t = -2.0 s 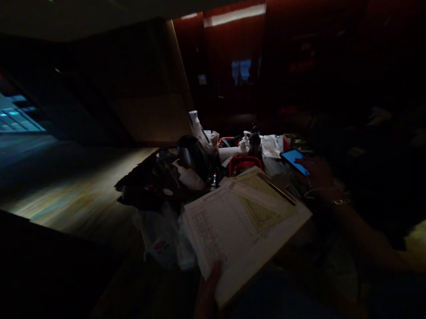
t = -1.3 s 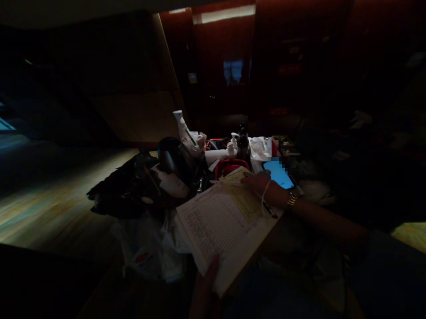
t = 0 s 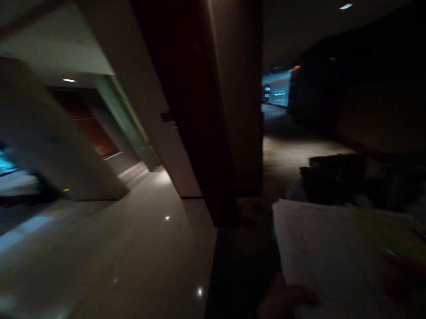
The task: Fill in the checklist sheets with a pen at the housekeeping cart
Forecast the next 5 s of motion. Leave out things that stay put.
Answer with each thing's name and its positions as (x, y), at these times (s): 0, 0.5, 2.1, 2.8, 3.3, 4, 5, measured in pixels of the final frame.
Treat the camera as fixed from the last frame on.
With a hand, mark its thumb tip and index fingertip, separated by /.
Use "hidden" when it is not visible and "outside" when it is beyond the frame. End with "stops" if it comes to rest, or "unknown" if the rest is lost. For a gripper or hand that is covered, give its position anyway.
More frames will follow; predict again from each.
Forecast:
clipboard with checklist sheets: (346, 257) outside hidden outside outside outside outside
left hand: (310, 289)/(305, 260) outside unknown

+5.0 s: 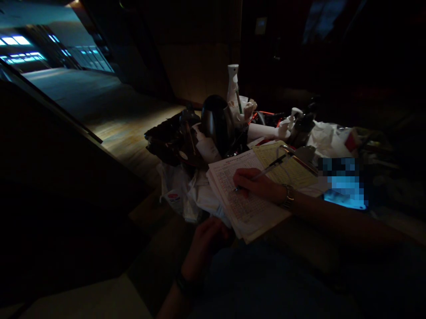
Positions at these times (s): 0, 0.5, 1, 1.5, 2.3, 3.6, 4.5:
ballpoint pen: (262, 172) (263, 173) (262, 173) (260, 174) (261, 175) (260, 175) (261, 181)
right hand: (231, 180)/(239, 188) (231, 178)/(239, 188) (231, 179)/(239, 188) (229, 181)/(241, 189) (231, 184)/(239, 190) (231, 184)/(240, 191) (232, 190)/(241, 192)

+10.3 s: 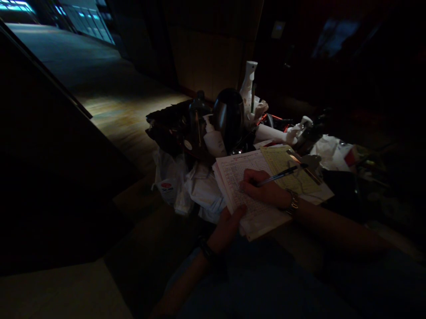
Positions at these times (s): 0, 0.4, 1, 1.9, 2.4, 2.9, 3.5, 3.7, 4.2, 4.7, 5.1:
ballpoint pen: (272, 178) (272, 178) (271, 180) (271, 180) (273, 166) (255, 158) stops
left hand: (246, 204)/(247, 201) (246, 204)/(246, 201) (245, 204)/(246, 201) (245, 203)/(248, 201) (238, 195)/(240, 192) (229, 176)/(235, 176) stops
right hand: (241, 184)/(249, 187) (242, 184)/(249, 187) (241, 185)/(248, 188) (242, 185)/(249, 188) (246, 171)/(255, 177) (229, 162)/(237, 166) (230, 164)/(238, 168) (230, 163)/(239, 168) (230, 167)/(238, 171) stops

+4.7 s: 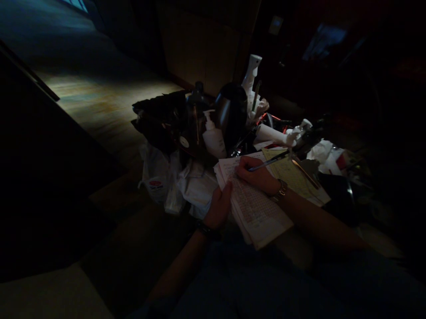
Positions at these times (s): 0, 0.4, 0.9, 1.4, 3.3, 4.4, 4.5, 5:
clipboard with checklist sheets: (268, 192) (269, 192) (270, 191) (270, 192) (256, 190) (270, 193) stops
ballpoint pen: (263, 164) (263, 164) (263, 165) (263, 164) (263, 210) (267, 165) stops
left hand: (232, 180)/(238, 180) (232, 181)/(237, 180) (232, 180)/(236, 180) (232, 181)/(236, 181) (232, 196)/(229, 186) (233, 181)/(236, 181) stops
right hand: (236, 170)/(243, 173) (236, 170)/(243, 174) (236, 171)/(243, 174) (237, 171)/(243, 174) (236, 181)/(237, 179) (238, 169)/(245, 174) (238, 169)/(245, 174) (238, 166)/(247, 174)

